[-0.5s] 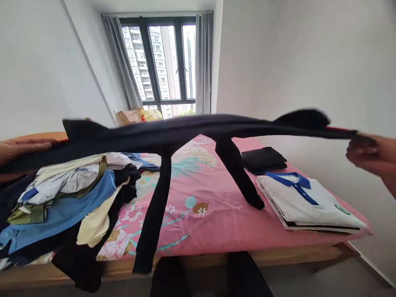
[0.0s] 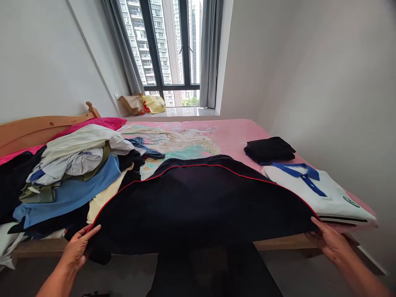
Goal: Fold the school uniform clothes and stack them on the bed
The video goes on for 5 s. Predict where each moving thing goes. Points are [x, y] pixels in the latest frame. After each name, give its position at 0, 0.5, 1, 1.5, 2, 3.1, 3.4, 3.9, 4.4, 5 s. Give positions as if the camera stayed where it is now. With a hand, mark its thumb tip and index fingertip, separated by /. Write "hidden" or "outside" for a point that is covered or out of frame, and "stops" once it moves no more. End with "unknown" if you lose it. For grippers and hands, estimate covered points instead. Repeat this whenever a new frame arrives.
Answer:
right hand: [308, 217]/[316, 219] [285, 198]/[289, 204] [214, 229]/[212, 226] [212, 231]/[210, 230] [216, 226]/[211, 227] [211, 219]/[212, 225] [211, 220]/[211, 224] [211, 228]/[212, 227] [214, 230]/[212, 228] [215, 232]/[212, 228]

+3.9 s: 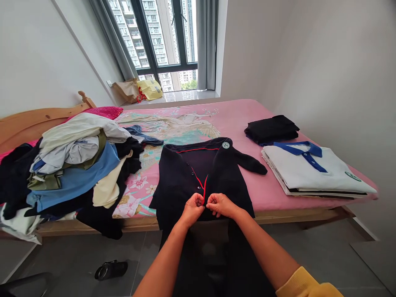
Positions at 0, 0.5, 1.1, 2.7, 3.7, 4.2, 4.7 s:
dark navy cardigan with red trim: [202, 182] [203, 182] [202, 182] [202, 183] [205, 207] [201, 136] [193, 5]
left hand: [203, 207]/[203, 202] [204, 207]/[205, 202] [204, 209]/[208, 203] [163, 225]/[155, 215] [145, 266]/[152, 248] unknown
right hand: [208, 206]/[209, 206] [211, 208]/[209, 206] [212, 210]/[209, 207] [253, 221]/[259, 207] [281, 250]/[267, 230] unknown

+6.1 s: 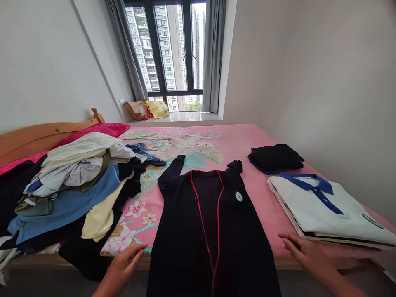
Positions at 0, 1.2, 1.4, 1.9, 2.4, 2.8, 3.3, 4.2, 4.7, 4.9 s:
dark navy cardigan with red trim: [209, 235] [209, 210] [208, 211] [209, 212] [210, 214] [210, 217] [211, 232] [210, 226] [215, 222] [214, 221]
left hand: [144, 253]/[148, 248] [158, 177]/[157, 179] [169, 181]/[169, 176] [190, 172]/[185, 169] [195, 173]/[194, 170] [205, 193]/[197, 196] [203, 197]/[197, 197] [196, 196]/[204, 197] [208, 188]/[211, 189] [207, 189]/[210, 183]
right hand: [282, 239]/[277, 236] [257, 167]/[258, 169] [235, 170]/[236, 170] [215, 173]/[218, 169] [219, 170]/[219, 167] [213, 192]/[220, 193] unknown

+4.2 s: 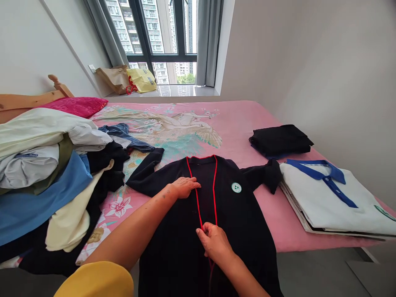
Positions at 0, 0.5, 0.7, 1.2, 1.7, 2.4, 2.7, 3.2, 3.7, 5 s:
dark navy cardigan with red trim: [207, 223] [213, 217] [212, 216] [211, 224] [210, 226] [204, 212] [204, 204] [200, 197] [200, 199] [202, 204]
left hand: [190, 190]/[200, 190] [204, 180]/[208, 180] [203, 181]/[207, 174] [221, 243]/[221, 230] [227, 246]/[220, 227] [200, 192]/[204, 185] [201, 189]/[204, 184] [198, 187]/[202, 177] [197, 188]/[202, 179] [198, 189]/[203, 181]
right hand: [200, 228]/[202, 238] [215, 224]/[219, 237] [219, 211]/[220, 217] [212, 187]/[217, 186] [219, 182]/[218, 185] [206, 188]/[207, 190] [206, 188]/[206, 191] [204, 189]/[202, 187] [202, 192]/[205, 185] [203, 187]/[205, 191]

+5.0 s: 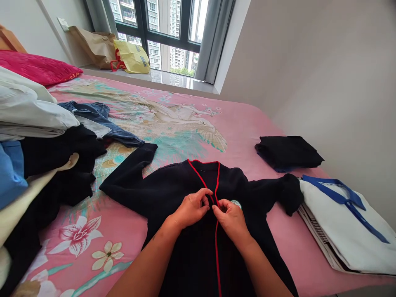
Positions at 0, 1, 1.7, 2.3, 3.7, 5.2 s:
dark navy cardigan with red trim: [213, 231] [210, 231] [210, 230] [216, 244] [219, 274] [221, 274]
left hand: [207, 207]/[214, 197] [203, 206]/[210, 196] [208, 206]/[218, 194] [206, 195]/[209, 190] [216, 254]/[218, 229] [215, 254]/[221, 233]
right hand: [214, 205]/[216, 211] [212, 209]/[212, 211] [212, 200]/[213, 203] [217, 247]/[217, 239] [225, 248]/[219, 248] [225, 253]/[223, 250]

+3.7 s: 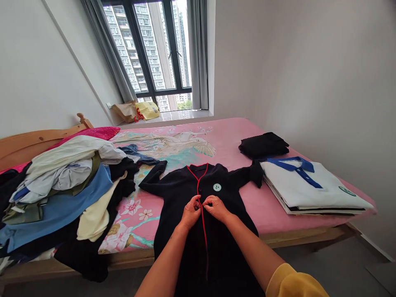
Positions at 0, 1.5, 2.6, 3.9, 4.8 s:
dark navy cardigan with red trim: [204, 219] [204, 219] [204, 219] [204, 234] [207, 230]
left hand: [201, 209]/[201, 196] [200, 209]/[202, 197] [201, 209]/[204, 201] [202, 231]/[202, 219] [206, 233]/[202, 215]
right hand: [206, 205]/[203, 206] [207, 209]/[205, 207] [203, 203]/[205, 206] [203, 239]/[208, 230] [213, 230]/[213, 232]

